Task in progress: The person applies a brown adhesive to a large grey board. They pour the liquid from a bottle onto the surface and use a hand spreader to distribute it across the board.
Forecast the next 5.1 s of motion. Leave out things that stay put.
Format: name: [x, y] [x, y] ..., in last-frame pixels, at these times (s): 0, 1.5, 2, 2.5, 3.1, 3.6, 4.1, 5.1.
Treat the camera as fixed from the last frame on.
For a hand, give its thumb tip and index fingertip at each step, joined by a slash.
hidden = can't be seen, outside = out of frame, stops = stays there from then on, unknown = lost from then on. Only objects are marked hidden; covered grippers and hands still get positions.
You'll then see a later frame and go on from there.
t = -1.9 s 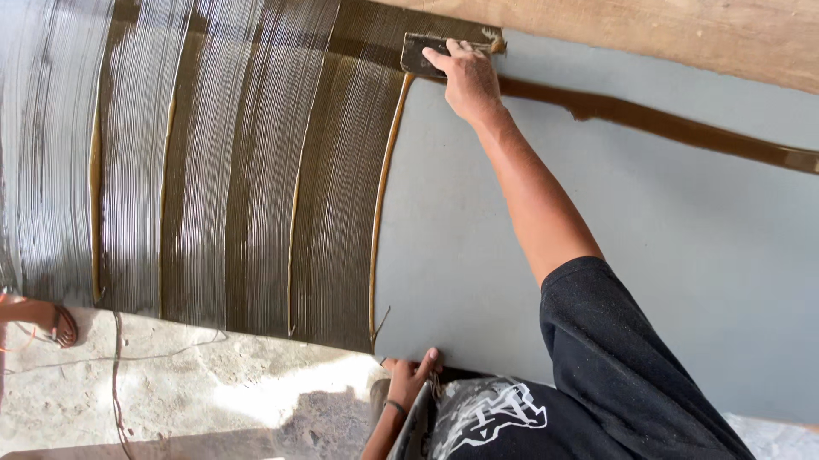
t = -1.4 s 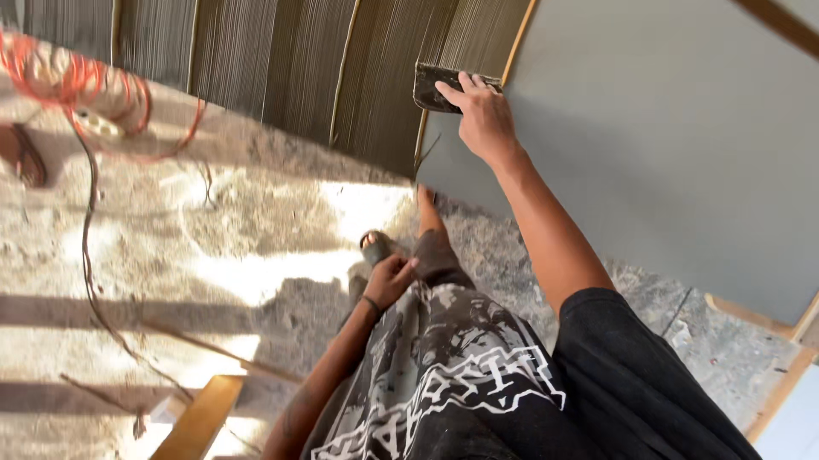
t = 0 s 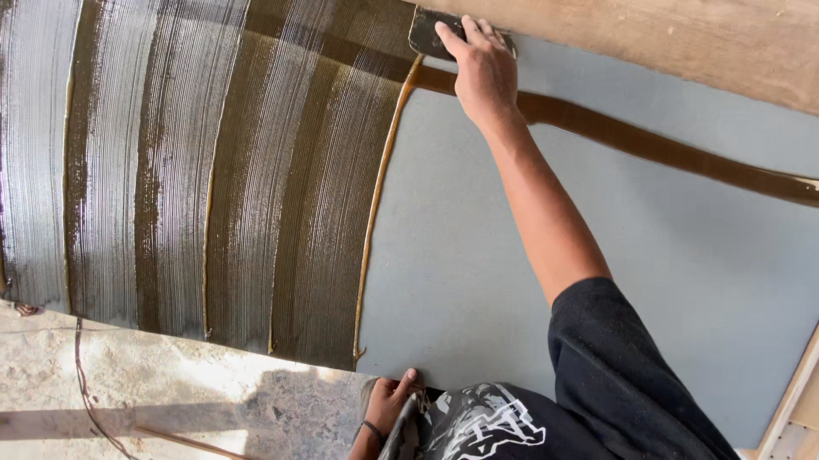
black hand spreader: [458, 37] [373, 356] [444, 338] [523, 66] [517, 57] [491, 121] [432, 341] [596, 80]
left hand: [414, 371]/[397, 395] [386, 428]/[383, 435] [428, 430]/[418, 436] [459, 380]/[453, 404] [456, 383]/[436, 408] [458, 379]/[457, 404] [450, 433]/[445, 429] [511, 386]/[494, 414]
right hand: [479, 57]/[441, 26] [381, 363]/[354, 351] [465, 359]/[453, 328] [545, 89]/[510, 51] [536, 75]/[501, 43] [506, 134]/[470, 115] [452, 353]/[414, 338] [615, 104]/[585, 71]

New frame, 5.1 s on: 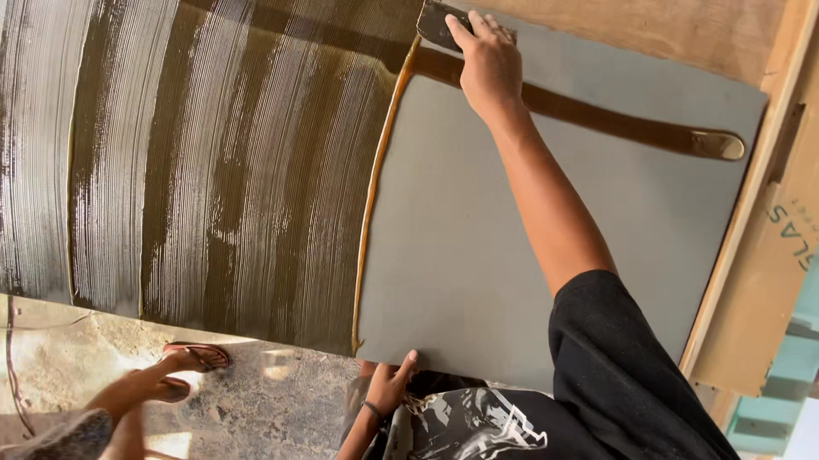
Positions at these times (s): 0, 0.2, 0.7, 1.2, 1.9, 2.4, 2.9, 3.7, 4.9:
black hand spreader: [463, 29] [459, 29] [456, 24] [415, 131] [373, 388] [543, 132] [527, 41] [517, 53] [440, 406]
left hand: [416, 353]/[398, 381] [415, 353]/[396, 381] [413, 355]/[416, 368] [415, 351]/[406, 371] [420, 423]/[414, 418] [467, 380]/[465, 391] [464, 366]/[450, 384] [462, 362]/[439, 384] [464, 442]/[455, 432]
right hand: [485, 54]/[451, 20] [480, 47]/[444, 15] [473, 48]/[440, 15] [434, 144]/[397, 125] [400, 387]/[370, 379] [566, 159]/[541, 124] [545, 60]/[514, 26] [534, 67]/[497, 40] [472, 416]/[440, 399]

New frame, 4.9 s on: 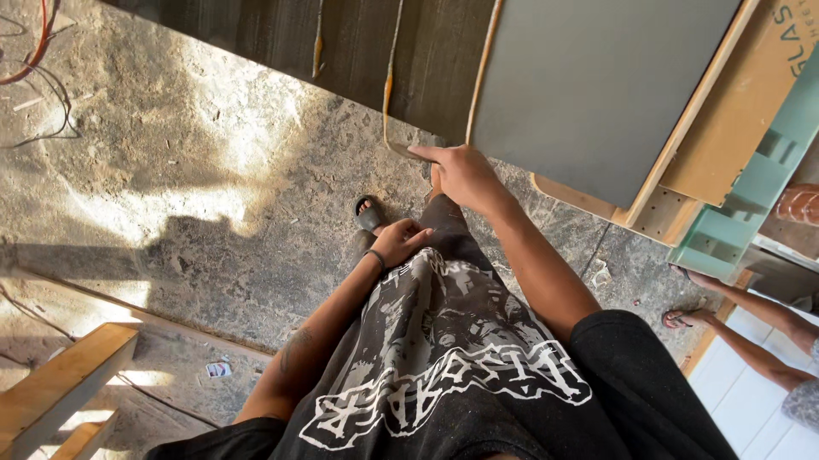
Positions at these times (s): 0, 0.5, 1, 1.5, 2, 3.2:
black hand spreader: [415, 152] outside outside outside outside outside
left hand: [431, 234]/[423, 234] [499, 189]/[496, 203] [493, 182]/[486, 190] [493, 179]/[486, 192] [488, 189]/[483, 196] [522, 229]/[516, 235]
right hand: [446, 164]/[416, 146] outside outside outside outside [702, 3]/outside

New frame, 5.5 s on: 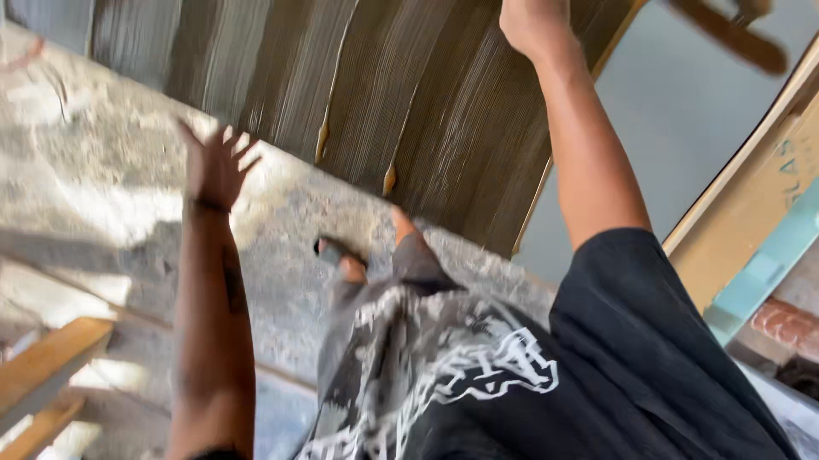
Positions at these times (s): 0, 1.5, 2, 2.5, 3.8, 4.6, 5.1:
left hand: [177, 124]/[228, 120] [68, 111]/[169, 128] outside outside outside outside outside

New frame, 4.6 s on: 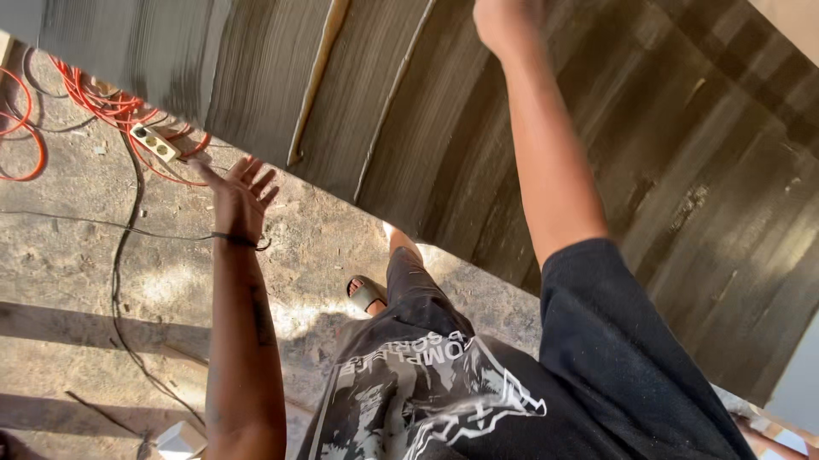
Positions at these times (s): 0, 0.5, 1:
left hand: [196, 159]/[248, 158] [170, 113]/[205, 119] [222, 111]/[243, 108]

